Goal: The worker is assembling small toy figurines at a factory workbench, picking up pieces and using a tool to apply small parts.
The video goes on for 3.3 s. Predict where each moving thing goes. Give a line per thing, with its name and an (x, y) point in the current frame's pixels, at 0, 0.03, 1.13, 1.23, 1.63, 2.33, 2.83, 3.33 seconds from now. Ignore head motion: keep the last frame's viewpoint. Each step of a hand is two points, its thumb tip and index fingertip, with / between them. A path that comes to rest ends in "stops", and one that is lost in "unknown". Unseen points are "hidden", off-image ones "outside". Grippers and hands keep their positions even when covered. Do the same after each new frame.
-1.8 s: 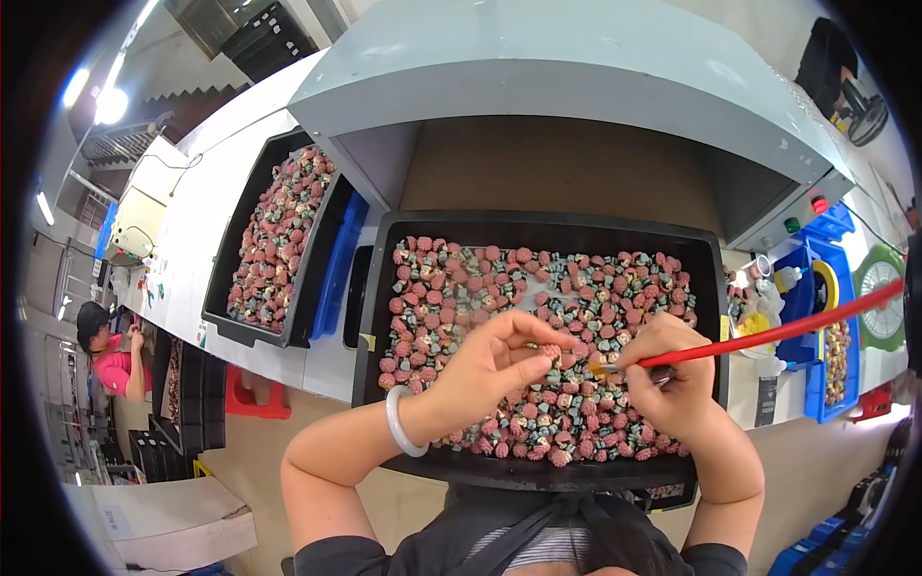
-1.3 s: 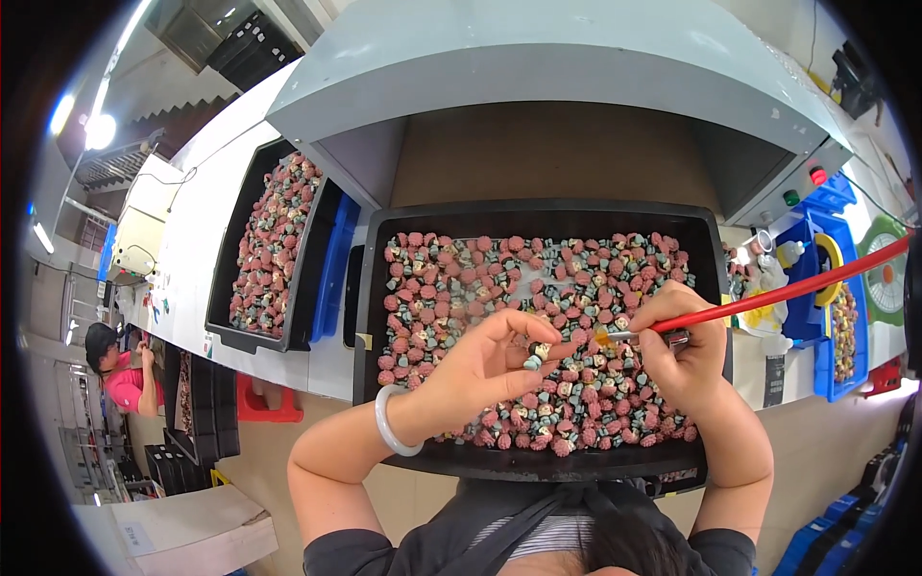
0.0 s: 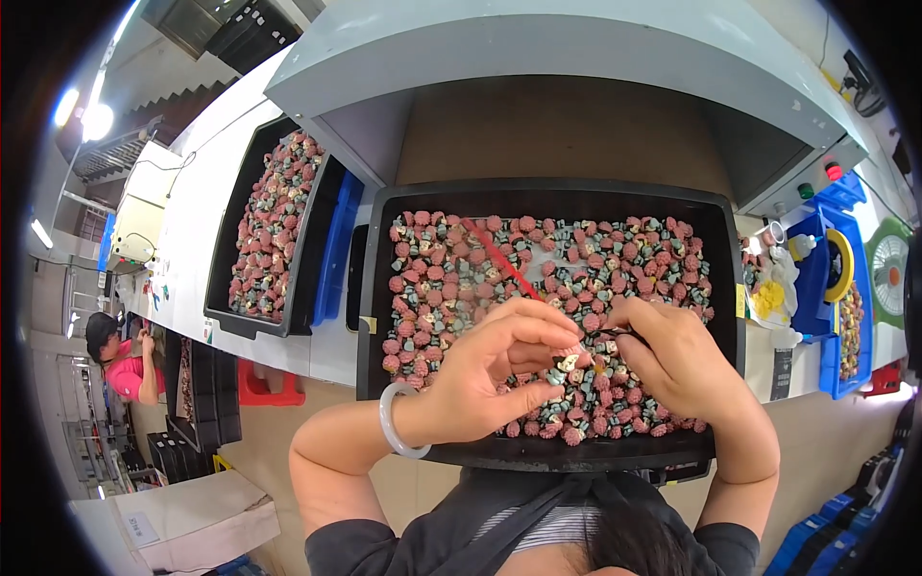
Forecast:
pink-haired toy figurine: (568, 360) (567, 361) (565, 377) stops
black-handled craft knife: (619, 331) (616, 335) (698, 366) (698, 366) (696, 366) (693, 366) (694, 364) hidden
left hand: (553, 395)/(568, 341) (554, 396)/(570, 341) (560, 418)/(566, 370) stops
right hand: (621, 351)/(619, 329) (620, 349)/(616, 329) (586, 395)/(615, 381) stops

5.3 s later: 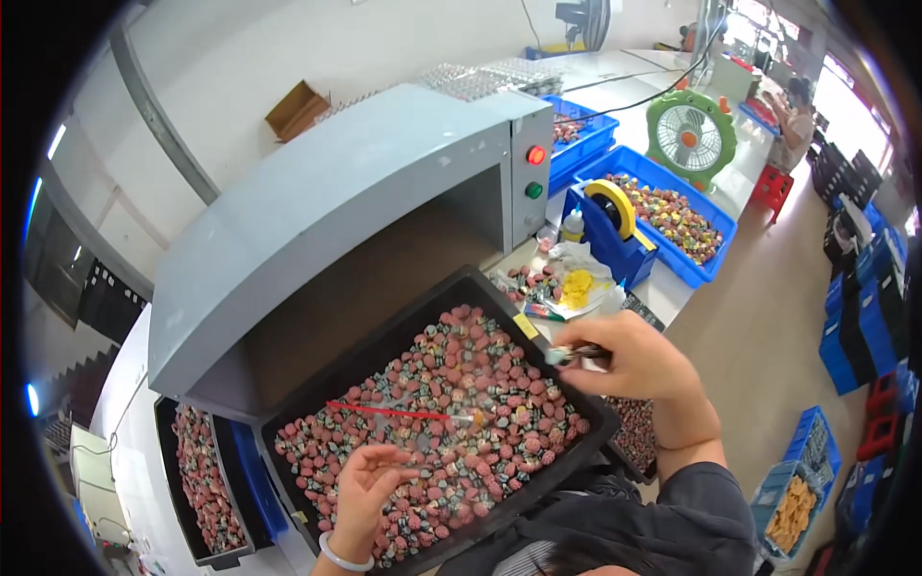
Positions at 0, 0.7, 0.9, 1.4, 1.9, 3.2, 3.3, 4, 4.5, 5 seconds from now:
red-handled paintbrush: (402, 413) (402, 413) (402, 413) (402, 413) (402, 413) (402, 413) (402, 413) (402, 413) (456, 363) (501, 436)
pink-haired toy figurine: hidden hidden hidden (402, 416) (413, 458) (413, 462) (413, 459) (391, 454) (400, 466) (405, 470)
black-handled craft knife: (588, 351) (611, 129) (551, 310) (448, 414) (440, 441) (443, 446) (442, 444) (429, 412) (459, 402) (462, 460)
left hand: (396, 472)/(391, 449) (350, 435)/(342, 417) (396, 406)/(395, 400) (394, 414)/(398, 416) (389, 448)/(395, 445) (401, 465)/(389, 445) (401, 465)/(392, 444) (400, 470)/(386, 439) (418, 481)/(391, 460) (420, 478)/(391, 464)
right hand: (564, 388)/(550, 362) (586, 134)/(574, 115) (528, 320)/(509, 311) (435, 448)/(410, 422) (425, 473)/(396, 445) (429, 478)/(393, 449) (430, 479)/(394, 449) (424, 419)/(417, 409) (442, 418)/(444, 405) (420, 450)/(427, 443)

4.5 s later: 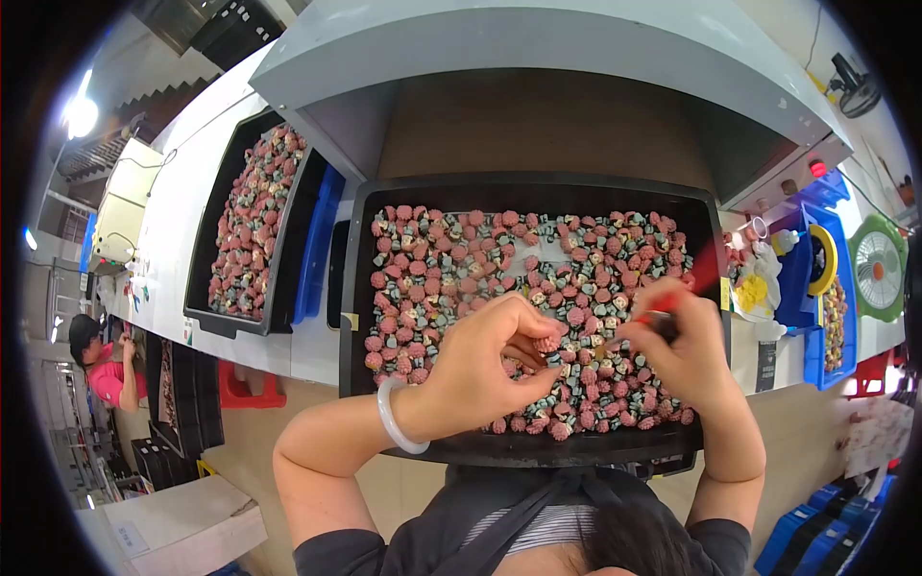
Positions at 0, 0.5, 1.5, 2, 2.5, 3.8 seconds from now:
red-handled paintbrush: (689, 285) (709, 406) (544, 275) stops
pink-haired toy figurine: (549, 346) (548, 354) (573, 348) (577, 377) stops
black-handled craft knife: (661, 325) (645, 398) (608, 356) (616, 358) (603, 377) (595, 374)
left hand: (553, 375)/(547, 334) (553, 371)/(542, 337) (560, 344)/(582, 329) (567, 400)/(596, 354) (559, 393)/(581, 347) (559, 394)/(579, 353)
right hand: (630, 326)/(642, 315) (601, 351)/(618, 350) (597, 364)/(613, 347) (593, 368)/(621, 355) (585, 398)/(612, 368) (577, 388)/(618, 372)

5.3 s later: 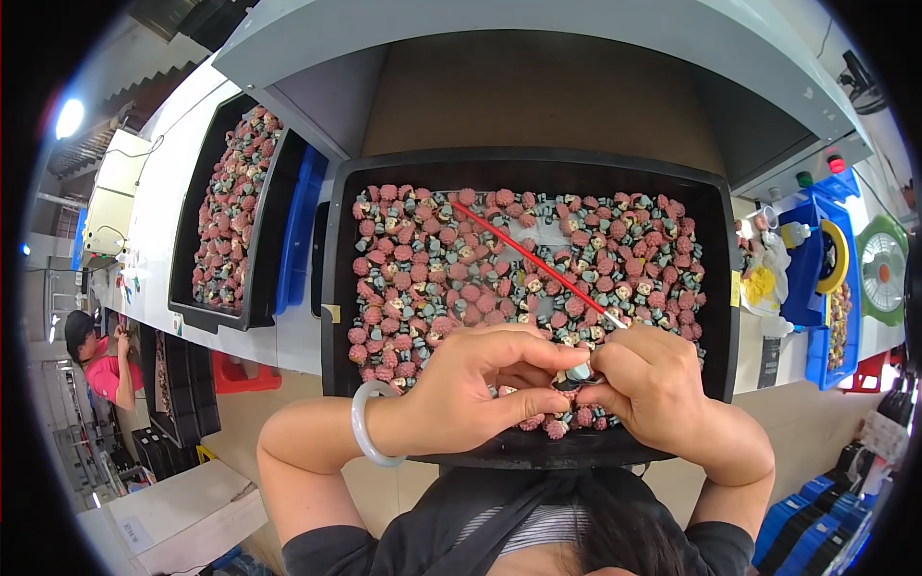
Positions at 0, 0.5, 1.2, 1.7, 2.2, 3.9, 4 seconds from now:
black-handled craft knife: (594, 380) (605, 388) (600, 385) (615, 377) (598, 380) (586, 377) (586, 377)
left hand: (552, 404)/(578, 361) (552, 405)/(585, 361) (551, 408)/(581, 362) (551, 392)/(578, 348) (549, 398)/(576, 361) (547, 394)/(566, 382) (547, 395)/(566, 382)
right hand: (572, 399)/(617, 377) (582, 410)/(617, 375) (576, 402)/(612, 379) (592, 400)/(621, 375) (579, 392)/(615, 376) (574, 398)/(615, 381) (574, 397)/(615, 380)

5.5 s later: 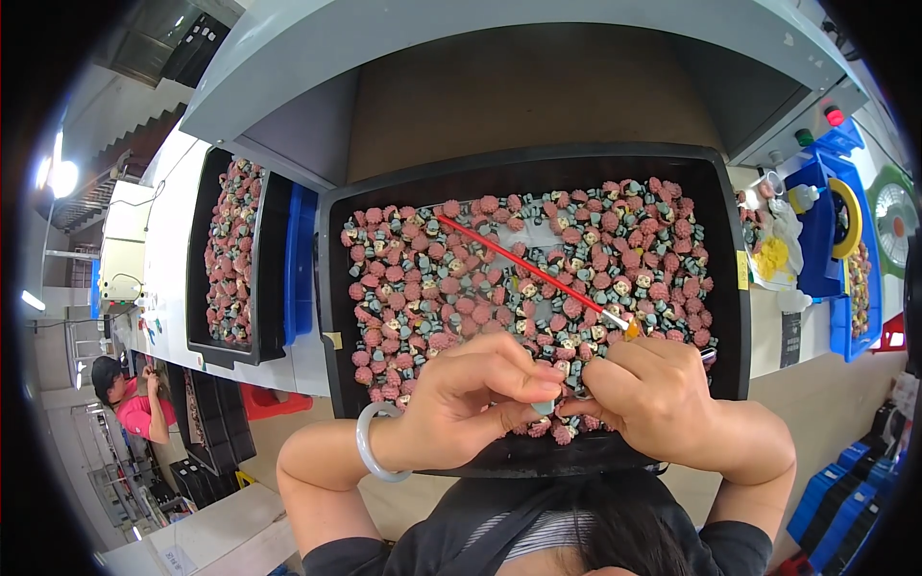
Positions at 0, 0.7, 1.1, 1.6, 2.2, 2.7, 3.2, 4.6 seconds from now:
red-handled paintbrush: (536, 271) (536, 271) (536, 271) (536, 271) (536, 271) (536, 271) (536, 271) (727, 423)
pink-haired toy figurine: (545, 403) (546, 405) (545, 404) (544, 403) (547, 394) (547, 393) (547, 390) (552, 365)
black-handled craft knife: (705, 356) (706, 355) (700, 357) (704, 352) (698, 358) (696, 361) (699, 362) (664, 426)
left hand: (532, 413)/(546, 403) (533, 413)/(546, 408) (532, 415)/(545, 406) (535, 413)/(545, 405) (536, 411)/(550, 389) (537, 412)/(550, 382) (537, 410)/(548, 379) (547, 391)/(548, 345)
right hand: (571, 408)/(614, 388) (574, 406)/(617, 389) (573, 409)/(616, 392) (571, 408)/(616, 392) (571, 405)/(609, 385) (570, 403)/(604, 381) (572, 399)/(601, 374) (626, 389)/(624, 381)

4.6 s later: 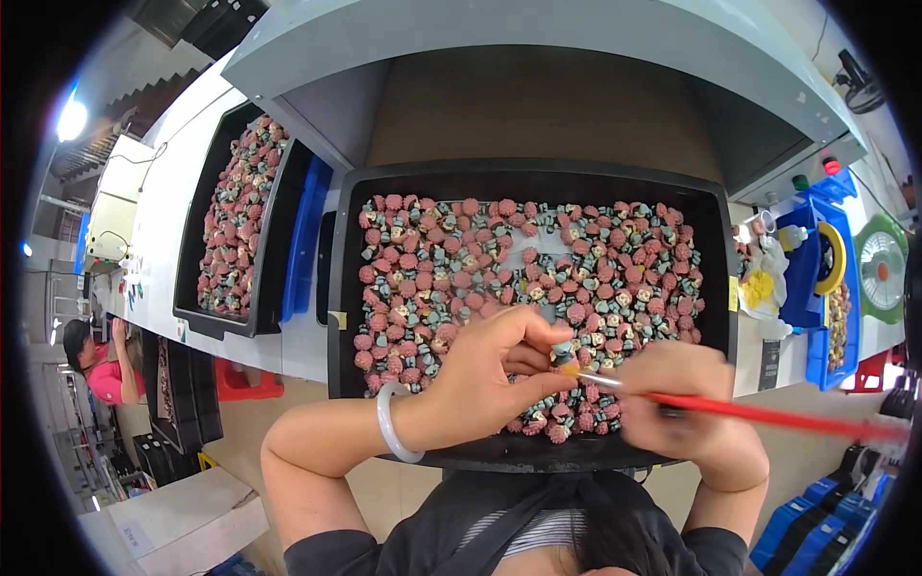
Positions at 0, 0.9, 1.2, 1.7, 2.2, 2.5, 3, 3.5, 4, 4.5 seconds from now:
red-handled paintbrush: (728, 409) (536, 281) (536, 281) (536, 281) (536, 281) (536, 281) (536, 281) (536, 281) (563, 250) (736, 378)
pink-haired toy figurine: (563, 359) (566, 382) (562, 382) (561, 387) (569, 377) (569, 377) (569, 382) (569, 382) (554, 356) (562, 366)
black-handled craft knife: (673, 412) (711, 367) (703, 365) hidden hidden hidden hidden hidden (599, 327) (681, 392)
left hand: (556, 383)/(562, 339) (558, 406)/(569, 368) (551, 403)/(566, 372) (552, 404)/(565, 374) (566, 412)/(579, 354) (566, 416)/(583, 352) (569, 418)/(584, 356) (563, 414)/(582, 355) (550, 382)/(554, 335) (557, 394)/(563, 351)
right hand: (637, 380)/(641, 369) (579, 401)/(621, 393) (576, 393)/(617, 386) (576, 393)/(606, 381) (579, 398)/(612, 378) (575, 399)/(611, 379) (574, 405)/(610, 386) (572, 407)/(608, 383) (602, 329)/(609, 320) (652, 342)/(658, 342)

